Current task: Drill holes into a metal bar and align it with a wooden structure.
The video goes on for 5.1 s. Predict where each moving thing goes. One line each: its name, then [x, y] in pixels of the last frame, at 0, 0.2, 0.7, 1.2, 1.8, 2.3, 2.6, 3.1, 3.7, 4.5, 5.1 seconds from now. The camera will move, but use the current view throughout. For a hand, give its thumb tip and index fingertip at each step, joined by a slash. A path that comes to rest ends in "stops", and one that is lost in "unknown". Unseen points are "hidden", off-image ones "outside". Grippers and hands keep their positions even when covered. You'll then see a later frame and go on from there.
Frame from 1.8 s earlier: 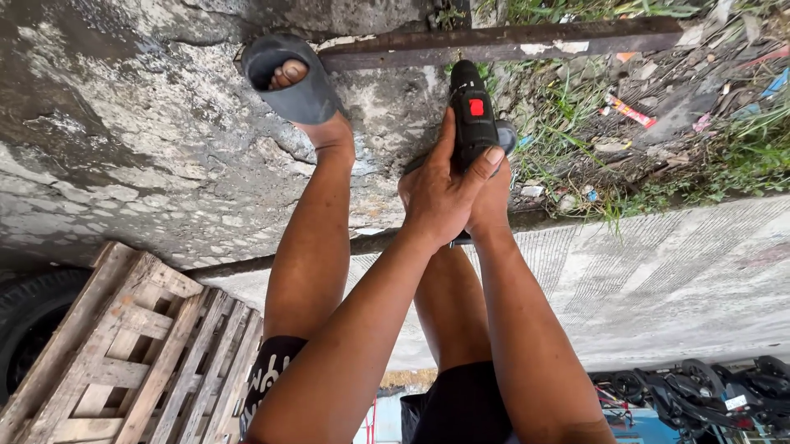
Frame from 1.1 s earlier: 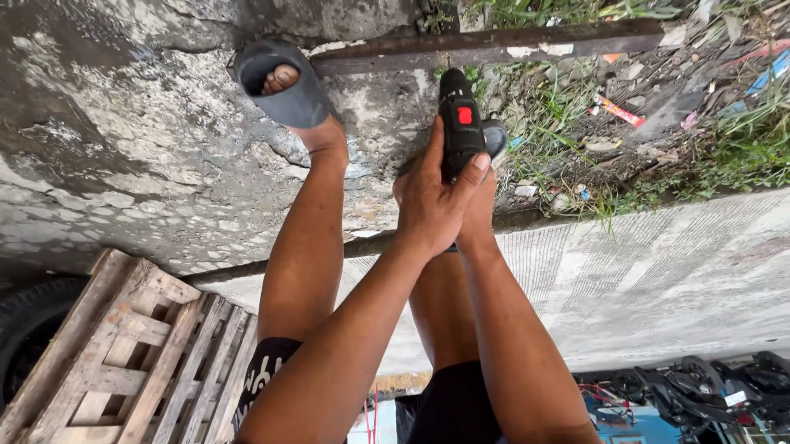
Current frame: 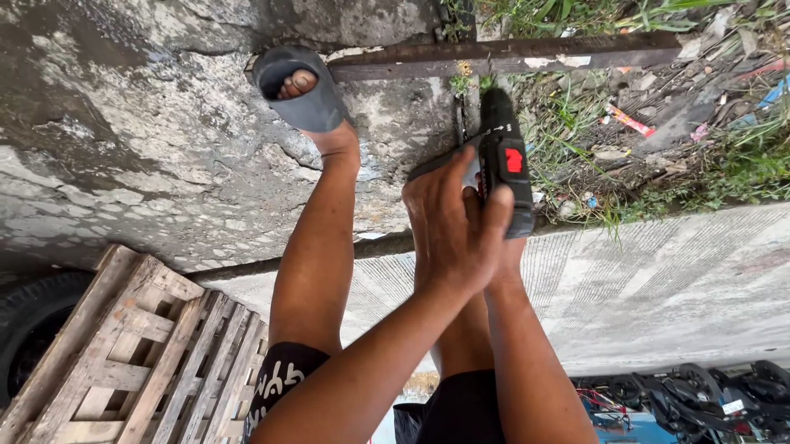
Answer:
black and red cordless drill: [506, 164] [503, 173] [479, 237] [484, 190] [512, 183] [484, 223] [477, 219] [478, 225] [474, 230] [464, 221] [491, 207]
left hand: [506, 193]/[458, 150] [472, 154]/[443, 128] [474, 161]/[495, 161] [469, 155]/[487, 163] [457, 152]/[472, 149] [461, 161]/[473, 158] [452, 157]/[466, 155] [444, 165]/[467, 159] [452, 171]/[472, 168] [474, 161]/[479, 124] [510, 244]/[502, 118]
right hand: [503, 191]/[488, 174] [460, 198]/[477, 169] [450, 255]/[452, 237] [453, 222]/[463, 201] [475, 210]/[483, 192] [480, 252]/[439, 231] [460, 256]/[440, 227] [445, 262]/[444, 223] [440, 259]/[447, 230] [468, 221]/[461, 212] [470, 217]/[485, 204]

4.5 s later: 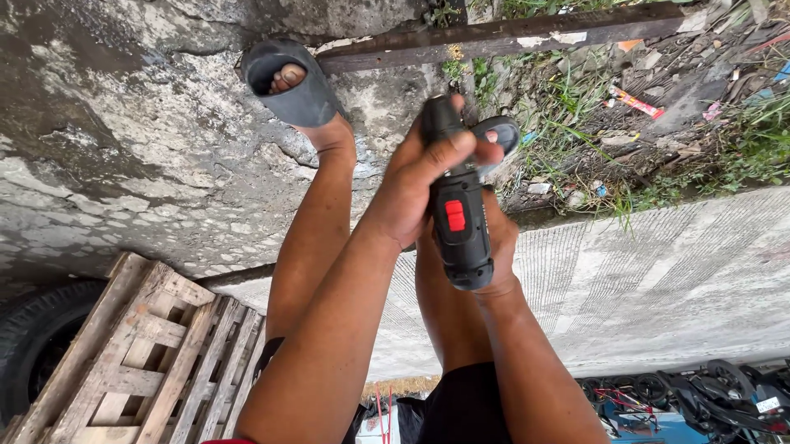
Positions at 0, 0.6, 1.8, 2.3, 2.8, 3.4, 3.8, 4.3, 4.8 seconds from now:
black and red cordless drill: [457, 207] [484, 191] [450, 226] [484, 174] [521, 168] [634, 362] [627, 372] [537, 269] [512, 195]
long rusty metal bar: [488, 39] [488, 39] [488, 39] [488, 39] [488, 39] [536, 59] outside [459, 70] [471, 65]
left hand: [459, 140]/[466, 105] [499, 223]/[488, 96] [442, 136]/[452, 148] [469, 131]/[483, 133] [448, 115]/[415, 62] [503, 90]/[459, 139] [454, 58]/outside [417, 84]/[431, 55] [412, 84]/[418, 58]
right hand: [463, 209]/[456, 201] [466, 205]/[481, 191] [445, 239]/[454, 211] [451, 207]/[468, 185] [484, 194]/[491, 190] [590, 366]/[604, 343] [575, 387]/[582, 367] [506, 294]/[509, 285] [486, 229]/[492, 231]

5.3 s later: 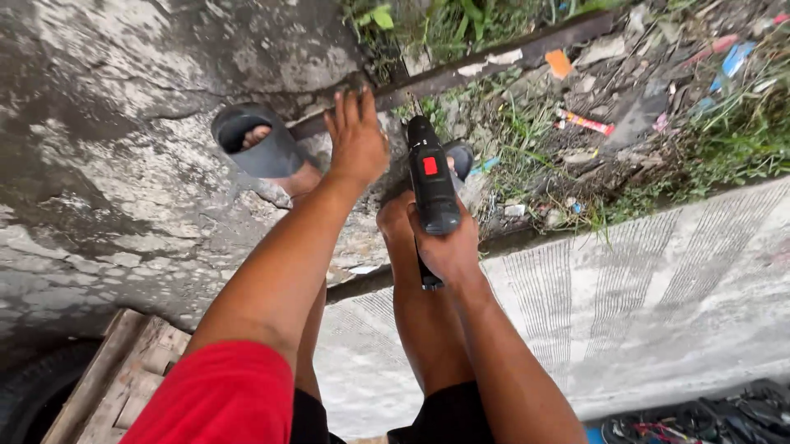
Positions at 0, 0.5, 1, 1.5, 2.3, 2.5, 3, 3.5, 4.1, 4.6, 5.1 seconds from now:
black and red cordless drill: [431, 179] [423, 158] [420, 148] [414, 138] [421, 132] [418, 135] [421, 135] [419, 131] [417, 137] [428, 137] [422, 131]
left hand: [379, 137]/[363, 84] [387, 170]/[399, 187] [429, 189]/[395, 155] [435, 174]/[380, 135] [441, 167]/[380, 132] [435, 168]/[378, 136] [438, 171]/[375, 134] [438, 163]/[379, 129] [430, 170]/[375, 134] [441, 178]/[377, 137] [439, 168]/[375, 129]
right hand: [412, 206]/[428, 201] [403, 193]/[421, 186] [410, 191]/[429, 179] [414, 177]/[423, 169] [434, 166]/[439, 165] [421, 176]/[430, 167] [430, 175]/[437, 167] [421, 165]/[429, 158] [426, 172]/[429, 163] [443, 173]/[441, 161] [433, 166]/[434, 155]

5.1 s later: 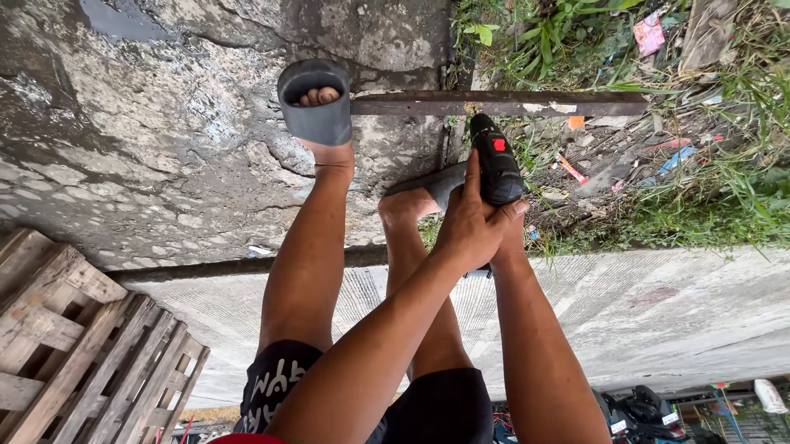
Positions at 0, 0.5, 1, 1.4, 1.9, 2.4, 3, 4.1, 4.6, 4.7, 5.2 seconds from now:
black and red cordless drill: [496, 160] [496, 157] [512, 181] [516, 259] [509, 253] [514, 262] [514, 297] [509, 280] [516, 261] [513, 260] [514, 267]
left hand: [526, 205]/[464, 148] [520, 204]/[465, 153] [541, 238]/[484, 179] [506, 194]/[526, 186] [502, 192]/[509, 190] [512, 201]/[516, 208] [530, 248]/[528, 261] [526, 214]/[523, 232] [518, 179]/[519, 200] [518, 180]/[519, 202] [526, 195]/[523, 217]
right hand: [483, 189]/[483, 177] [501, 188]/[485, 175] [500, 216]/[478, 203] [500, 289]/[475, 253] [477, 285]/[463, 261] [478, 296]/[464, 259] [457, 304]/[472, 271] [446, 293]/[474, 275] [449, 284]/[490, 259] [450, 282]/[483, 259] [453, 288]/[469, 260]

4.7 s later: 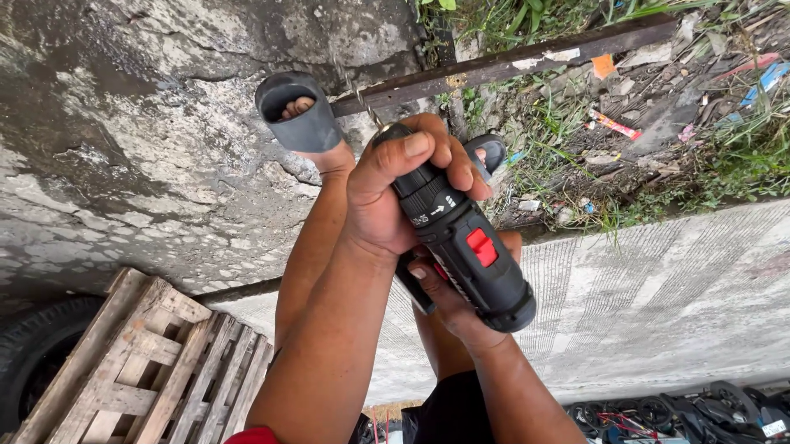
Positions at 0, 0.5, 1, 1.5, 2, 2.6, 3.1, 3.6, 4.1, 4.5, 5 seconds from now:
black and red cordless drill: [459, 237] [458, 244] [449, 243] [509, 228] [553, 335] hidden hidden hidden hidden hidden hidden
left hand: [417, 144]/[433, 169] [420, 158]/[431, 185] [413, 154]/[425, 179] [467, 137]/[513, 142] [490, 331]/[513, 269] unknown
right hand: [412, 271]/[443, 241] [417, 277]/[426, 244] [412, 256]/[422, 239] [464, 259]/[474, 223] [517, 386]/[516, 338] unknown

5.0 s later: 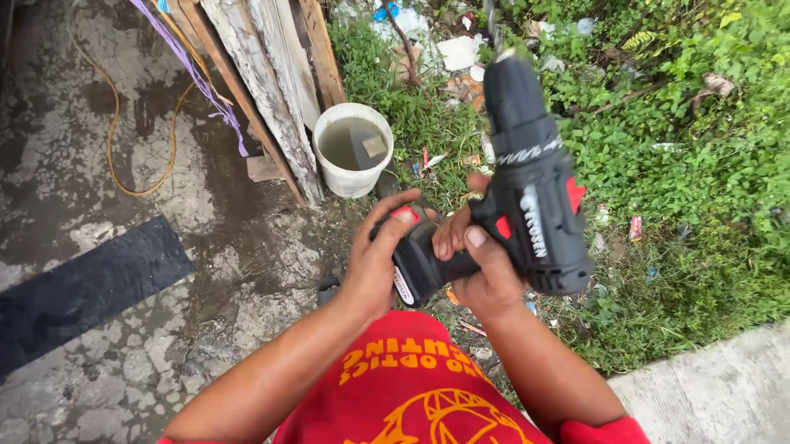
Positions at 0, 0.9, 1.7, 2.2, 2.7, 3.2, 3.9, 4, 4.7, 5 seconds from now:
black and red cordless drill: [518, 210] [478, 275] [447, 320] [419, 345] [426, 315] [450, 296] [379, 270] [376, 270] [381, 271] [357, 239]
long rusty metal bar: [400, 291] [400, 291] [400, 291] [397, 300] [388, 253] [340, 146] [233, 103] [250, 107] [271, 117] [259, 109]
left hand: [402, 216]/[408, 191] [426, 216]/[457, 207] [366, 326]/[356, 313] [378, 302]/[378, 296] [361, 258]/[361, 251] [312, 206]/[310, 163] [246, 164]/[236, 134] [255, 165]/[245, 129] [284, 165]/[277, 148] [270, 158]/[257, 136]
right hand: [476, 238]/[473, 180] [451, 304]/[449, 271] [429, 323]/[432, 320] [406, 348]/[411, 345] [411, 321]/[418, 311] [432, 317]/[430, 263] [359, 293]/[361, 250] [356, 291]/[360, 250] [364, 296]/[364, 274] [344, 276]/[347, 257]

